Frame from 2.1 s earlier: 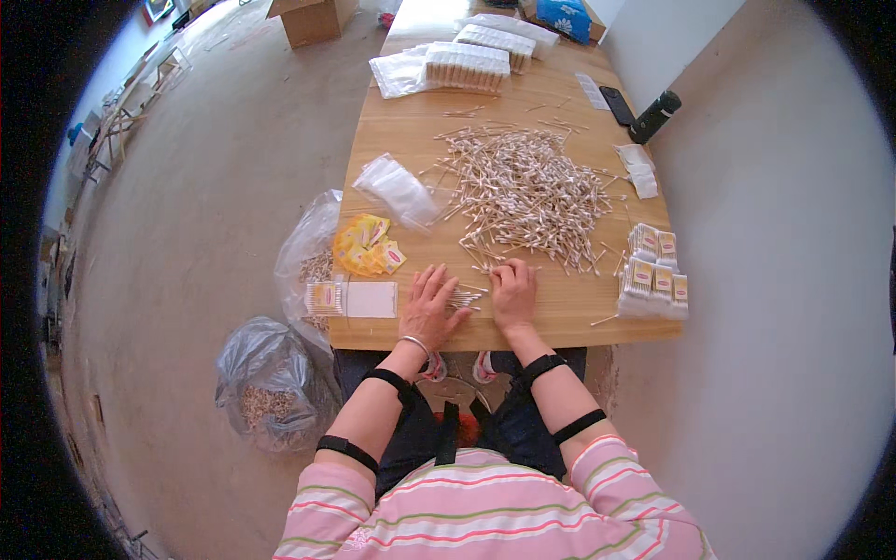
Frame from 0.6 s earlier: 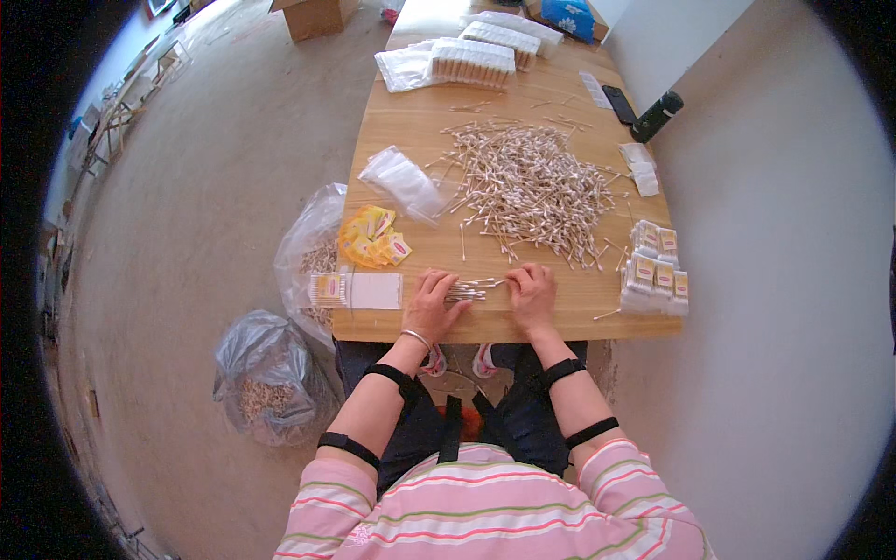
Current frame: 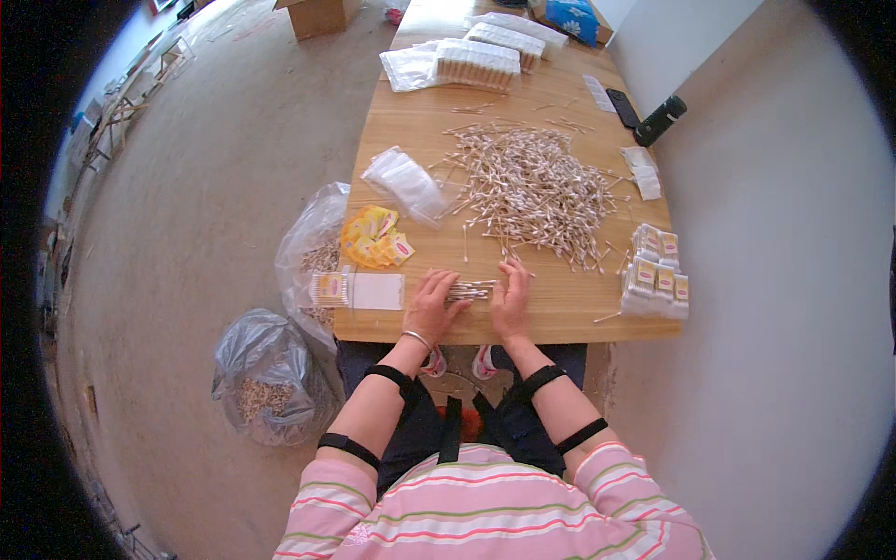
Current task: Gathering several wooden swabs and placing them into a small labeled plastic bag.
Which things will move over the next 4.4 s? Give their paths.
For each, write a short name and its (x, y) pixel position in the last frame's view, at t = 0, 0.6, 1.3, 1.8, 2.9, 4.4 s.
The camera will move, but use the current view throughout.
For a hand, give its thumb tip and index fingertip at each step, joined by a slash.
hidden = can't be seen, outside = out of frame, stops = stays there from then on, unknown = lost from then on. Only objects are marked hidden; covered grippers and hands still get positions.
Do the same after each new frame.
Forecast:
bunch of wooden cotton swabs: (470, 290) (448, 289) (446, 302) (446, 293) (450, 290) (442, 286)
left hand: (465, 302)/(456, 275) (438, 282)/(440, 264) (426, 273)/(431, 259) (422, 272)/(428, 260) (420, 270)/(424, 256) (414, 267)/(421, 251)
right hand: (498, 281)/(500, 266) (453, 304)/(458, 271) (438, 330)/(454, 286) (443, 321)/(452, 280) (456, 301)/(470, 266) (436, 306)/(451, 264)

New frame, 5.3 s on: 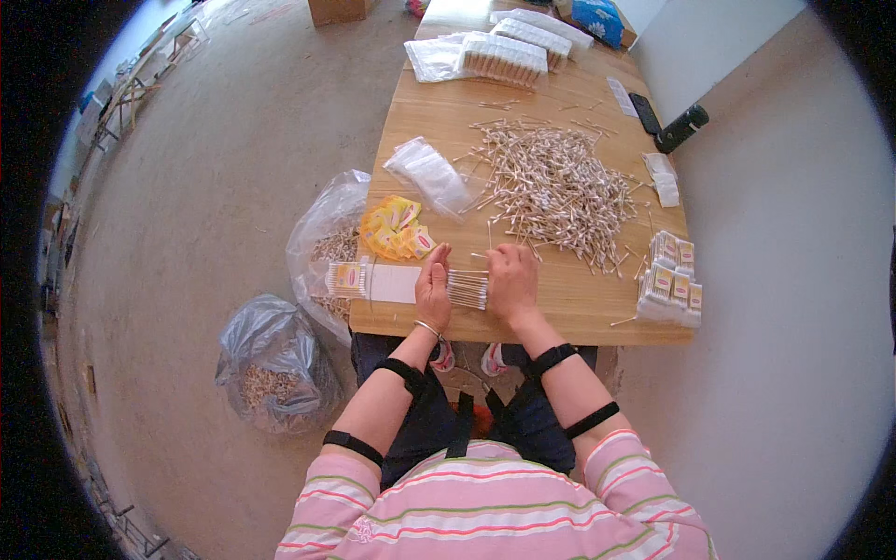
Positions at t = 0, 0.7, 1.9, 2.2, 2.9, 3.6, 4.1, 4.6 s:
left hand: (435, 261)/(443, 245) (434, 259)/(444, 243) (433, 260)/(443, 246) (433, 260)/(443, 246) (442, 264)/(448, 250) (464, 334)/(460, 301) (468, 332)/(458, 296) (471, 327)/(458, 292)
right hand: (493, 262)/(491, 255) (451, 314)/(461, 272) (469, 302)/(465, 272) (475, 290)/(480, 260) (448, 327)/(475, 275) (461, 326)/(476, 273) (467, 314)/(475, 271) (465, 317)/(476, 272)

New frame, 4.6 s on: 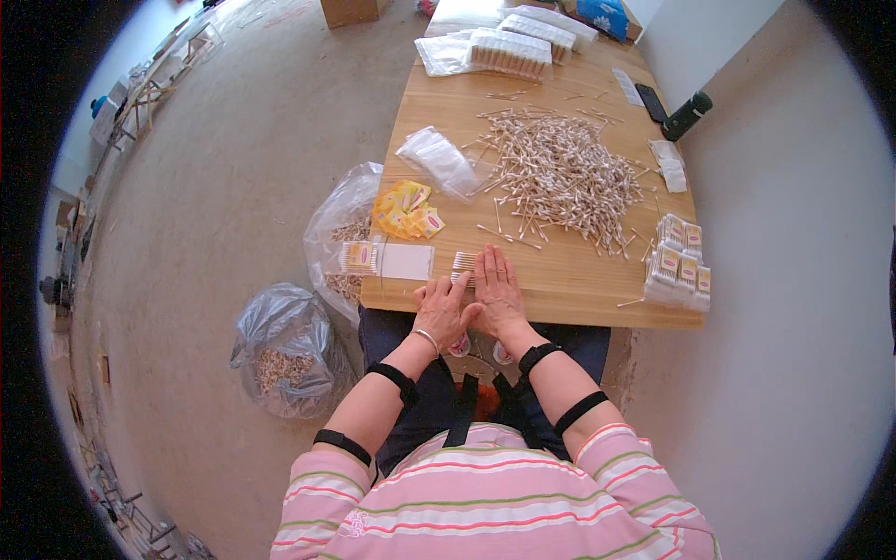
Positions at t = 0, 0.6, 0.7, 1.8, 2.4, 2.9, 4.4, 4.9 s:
bunch of wooden cotton swabs: (468, 269) (468, 270) (469, 269) (472, 269) (466, 273) (436, 270) (398, 264) (388, 262)
left hand: (479, 307)/(467, 272) (476, 298)/(467, 267) (476, 298)/(466, 267) (466, 288)/(466, 256) (459, 267)/(453, 244) (425, 256)/(428, 238) (354, 253)/(342, 234) (355, 246)/(367, 245)
right hand: (473, 298)/(484, 254) (470, 298)/(482, 255) (470, 299)/(482, 255) (461, 307)/(484, 253) (455, 307)/(479, 260) (428, 292)/(451, 256) (390, 290)/(415, 248) unknown

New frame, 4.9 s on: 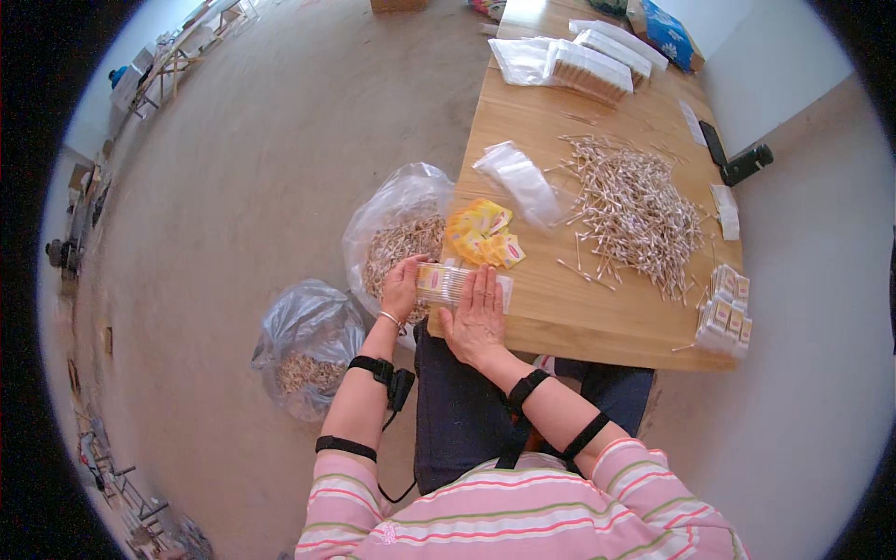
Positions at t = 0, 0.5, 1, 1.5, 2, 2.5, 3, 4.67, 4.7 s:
bunch of wooden cotton swabs: (455, 284) (444, 281) (447, 279) (435, 278) hidden hidden hidden hidden hidden
bunch of wooden cotton swabs: hidden hidden hidden hidden hidden (554, 284) (561, 305) stops
left hand: (413, 260)/(424, 258) (414, 258)/(427, 256) (403, 256)/(421, 246) (413, 258)/(427, 249) (415, 259)/(406, 250) (542, 312)/(549, 286) (559, 312)/(562, 305) (558, 307)/(564, 287) (560, 308)/(565, 285)

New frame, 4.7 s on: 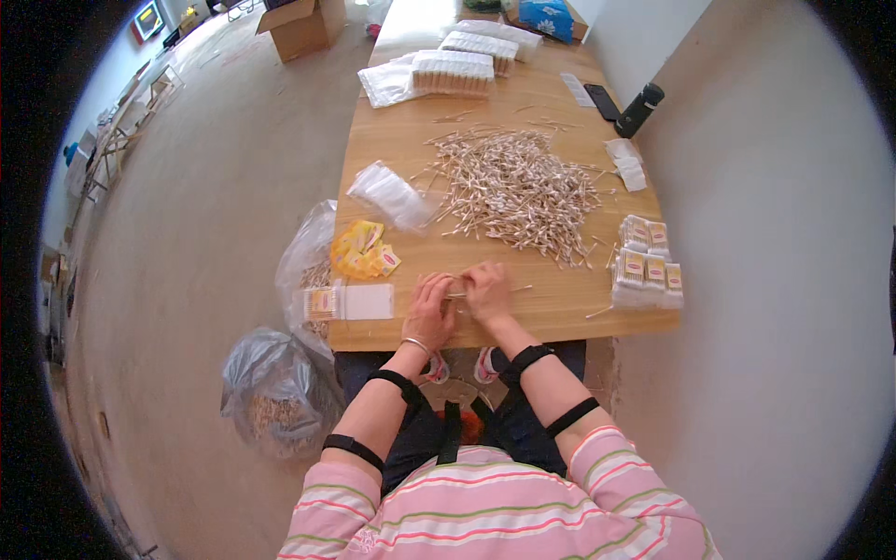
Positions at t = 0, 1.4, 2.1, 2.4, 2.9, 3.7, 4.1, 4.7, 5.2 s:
right hand: (470, 277)/(468, 273) (467, 254)/(458, 237) (463, 252)/(466, 244) (456, 275)/(451, 269) (457, 268)/(453, 265) (463, 277)/(456, 268) (491, 267)/(490, 254) (483, 294)/(488, 272) (454, 295)/(461, 263)

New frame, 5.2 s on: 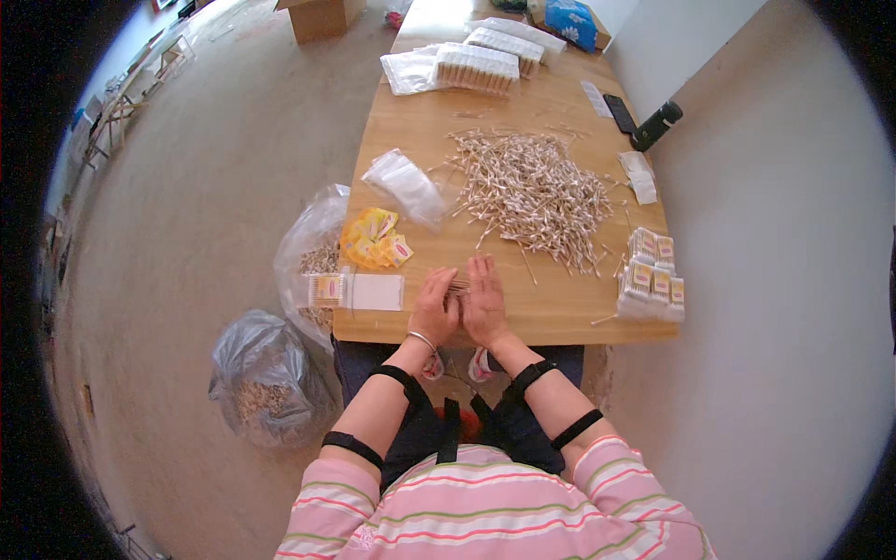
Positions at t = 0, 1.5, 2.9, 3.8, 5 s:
left hand: (453, 295)/(454, 271) (428, 277)/(429, 258) (415, 270)/(423, 254) stops
right hand: (465, 292)/(475, 260) (472, 280)/(486, 253) (461, 283)/(459, 266) (466, 282)/(460, 264) (442, 318)/(460, 277)

